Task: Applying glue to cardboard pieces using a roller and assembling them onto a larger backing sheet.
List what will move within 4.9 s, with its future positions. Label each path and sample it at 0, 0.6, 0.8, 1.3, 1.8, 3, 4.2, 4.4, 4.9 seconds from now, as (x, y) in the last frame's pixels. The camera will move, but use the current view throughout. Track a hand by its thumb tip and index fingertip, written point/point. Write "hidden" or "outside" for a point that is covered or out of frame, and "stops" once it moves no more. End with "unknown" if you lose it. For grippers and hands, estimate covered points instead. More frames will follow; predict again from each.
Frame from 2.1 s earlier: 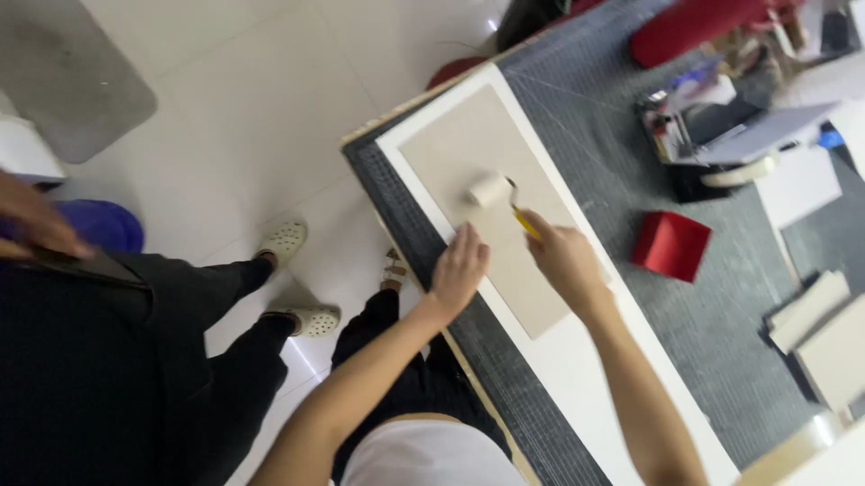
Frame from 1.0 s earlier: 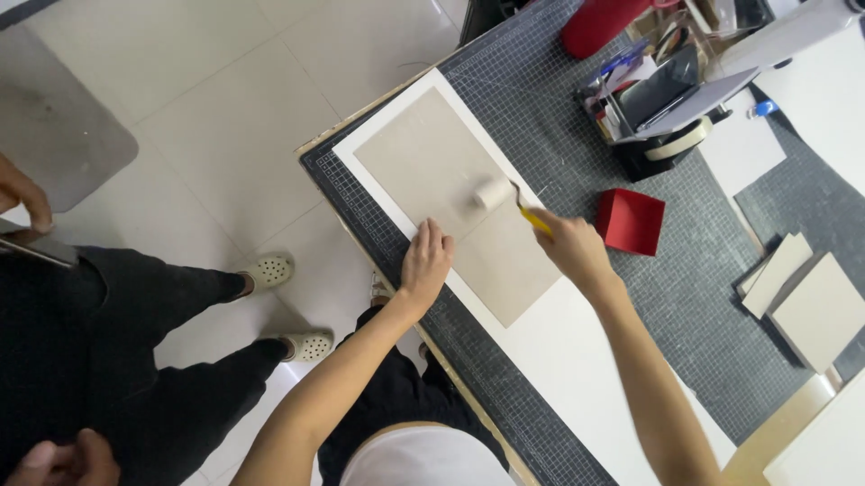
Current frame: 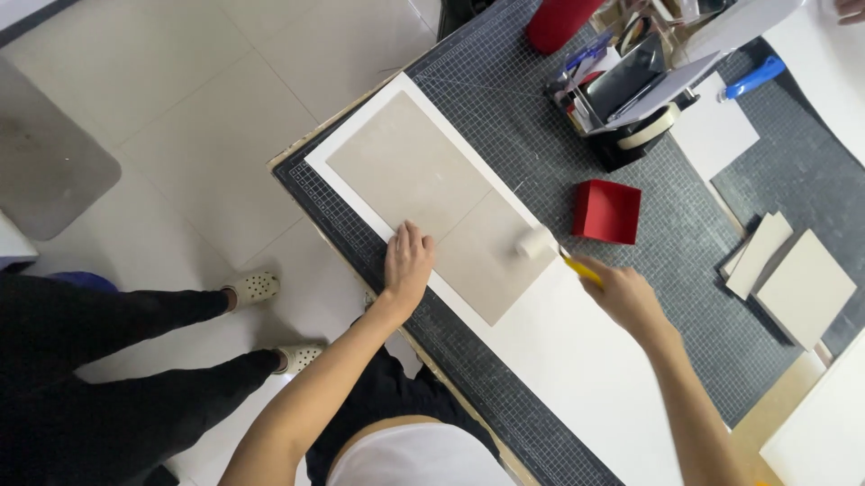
small paint roller with yellow handle: (557, 250) (432, 116) (414, 98) (418, 104) (566, 267) (389, 131) (400, 91) (402, 84) (406, 74)
right hand: (585, 284)/(574, 260) (456, 137)/(445, 120) (438, 124)/(426, 105) (440, 125)/(430, 108) (595, 298)/(582, 274) (410, 158)/(401, 142) (422, 81)/(414, 71) (423, 71)/(413, 64) (431, 62)/(421, 51)

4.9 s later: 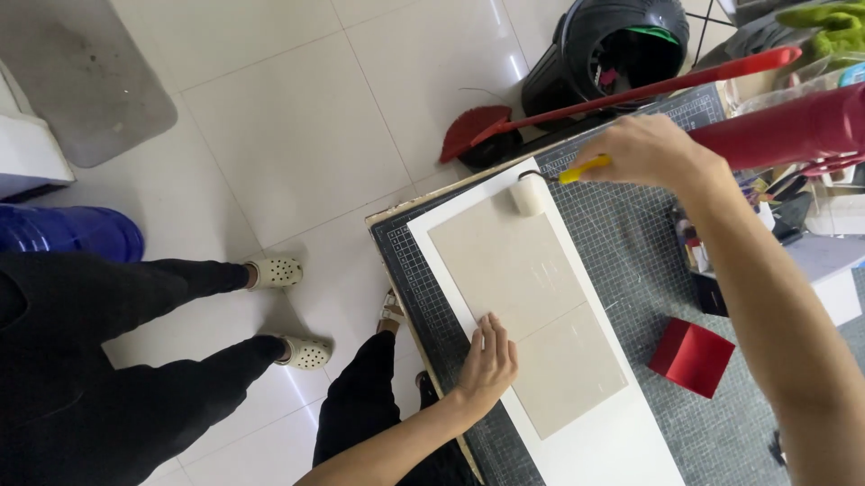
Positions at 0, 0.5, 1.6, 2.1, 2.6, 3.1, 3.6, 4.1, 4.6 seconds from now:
small paint roller with yellow handle: (549, 182) (568, 181) (606, 336) (546, 237) (577, 328) (607, 398) (620, 375) (605, 323) (616, 343)
right hand: (585, 184)/(573, 164) (603, 186)/(597, 174) (631, 376)/(622, 358) (556, 267)/(550, 253) (595, 368)/(593, 354) (633, 449)/(624, 427) (636, 415)/(630, 395) (618, 357)/(615, 337) (628, 383)/(624, 363)

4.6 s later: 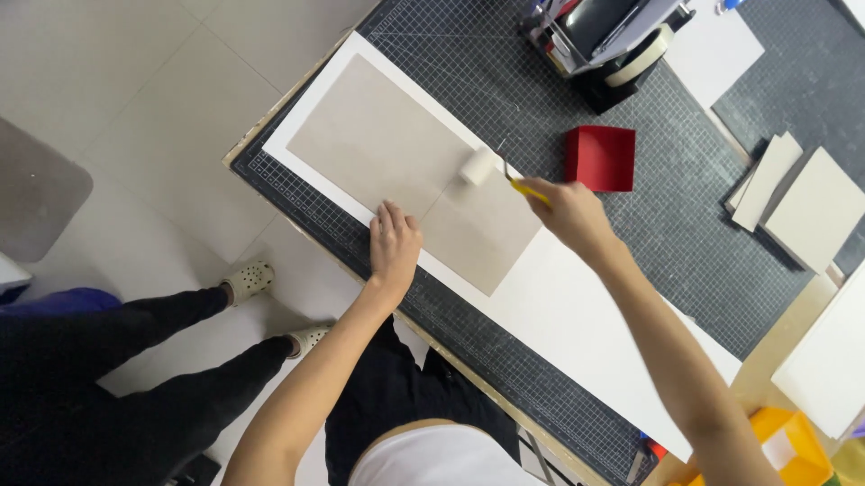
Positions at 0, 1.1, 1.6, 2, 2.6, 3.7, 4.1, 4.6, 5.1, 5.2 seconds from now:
small paint roller with yellow handle: (503, 170) (541, 232) (509, 276) (553, 311) outside outside (507, 280) (356, 158) (371, 178) (374, 176)
left hand: (403, 222)/(401, 223) (398, 225)/(396, 225) (400, 221)/(400, 225) (393, 235)/(376, 238) (391, 224)/(373, 211) (414, 232)/(401, 210) (413, 159)/(447, 151) (446, 169)/(462, 148) (434, 173)/(454, 150) (436, 171)/(453, 151)
right hand: (528, 201)/(518, 185) (515, 269)/(532, 249) (486, 307)/(501, 289) (557, 359)/(548, 331) outside outside/(765, 467) (530, 328)/(523, 303) (435, 232)/(434, 224) (372, 201)/(371, 175) (368, 191)/(394, 187)

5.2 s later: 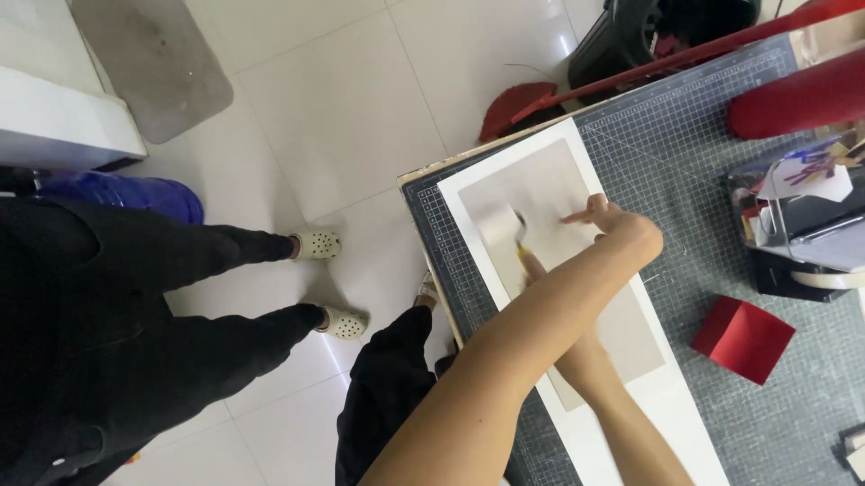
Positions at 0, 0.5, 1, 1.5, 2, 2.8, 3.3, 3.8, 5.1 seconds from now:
small paint roller with yellow handle: (518, 234) (507, 228) (558, 320) (570, 339) (581, 364) (541, 223) (518, 187) (534, 248) (591, 401)
left hand: (590, 266)/(607, 248) (612, 264)/(628, 243) (598, 243)/(598, 252) (601, 242)/(596, 252) (596, 236)/(603, 246) (600, 250)/(602, 246) (559, 217)/(554, 218) (602, 265)/(613, 249) (592, 299)/(593, 296)
right hand: (509, 248)/(527, 250) (519, 291)/(516, 270) (566, 373)/(565, 340) (578, 384)/(572, 350) (593, 409)/(589, 373) (571, 302)/(571, 300) (567, 298)/(563, 280) (538, 262)/(533, 237) (603, 454)/(600, 420)

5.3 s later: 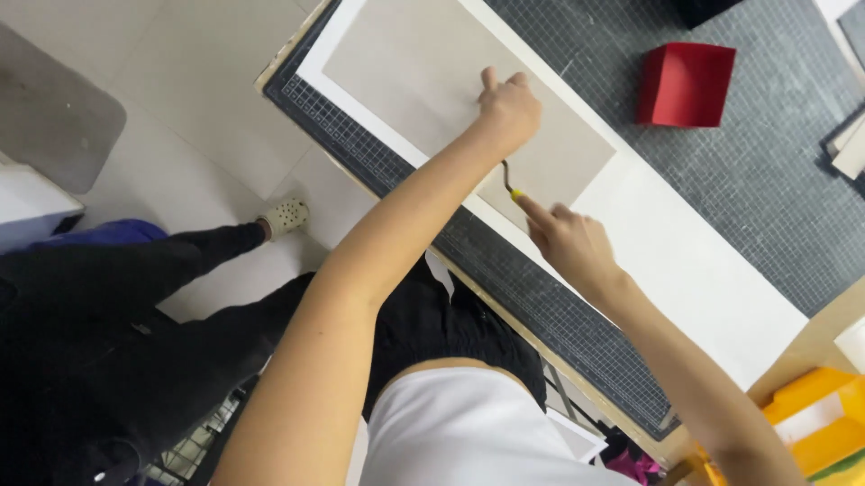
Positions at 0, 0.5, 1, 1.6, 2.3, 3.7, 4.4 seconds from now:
small paint roller with yellow handle: (508, 180) (564, 231) (571, 232) (509, 174) (521, 160) (560, 241) (591, 251)
left hand: (517, 119)/(522, 121) (508, 116)/(516, 128) (506, 119)/(516, 129) (511, 114)/(521, 118) (506, 114)/(521, 118) (498, 114)/(509, 124) (495, 112)/(507, 109)
right hand: (539, 230)/(527, 204) (587, 268)/(575, 242) (596, 258)/(578, 236) (542, 212)/(524, 194) (556, 201)/(543, 178) (578, 275)/(568, 249) (605, 287)/(599, 263)

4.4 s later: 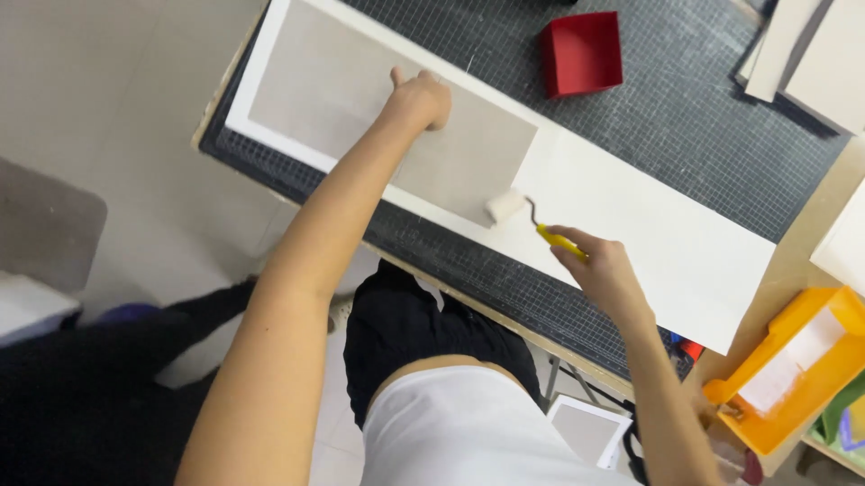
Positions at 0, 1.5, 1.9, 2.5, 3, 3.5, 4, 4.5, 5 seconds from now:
small paint roller with yellow handle: (531, 216) (494, 223) (494, 225) (521, 160) (552, 111) (498, 98) (437, 63) (447, 106) (510, 153)
left hand: (416, 113)/(432, 108) (427, 116)/(434, 126) (422, 117)/(431, 125) (422, 122)/(435, 122) (423, 126)/(437, 120) (406, 196)/(415, 180) (409, 207)/(418, 184) (405, 205)/(417, 186) (399, 196)/(414, 186)
right hand: (551, 247)/(542, 226) (465, 270)/(484, 247) (466, 266)/(486, 244) (503, 196)/(514, 178) (542, 163)/(553, 134) (539, 125)/(520, 109) (481, 72)/(459, 64) (490, 122)/(467, 112) (551, 178)/(529, 160)

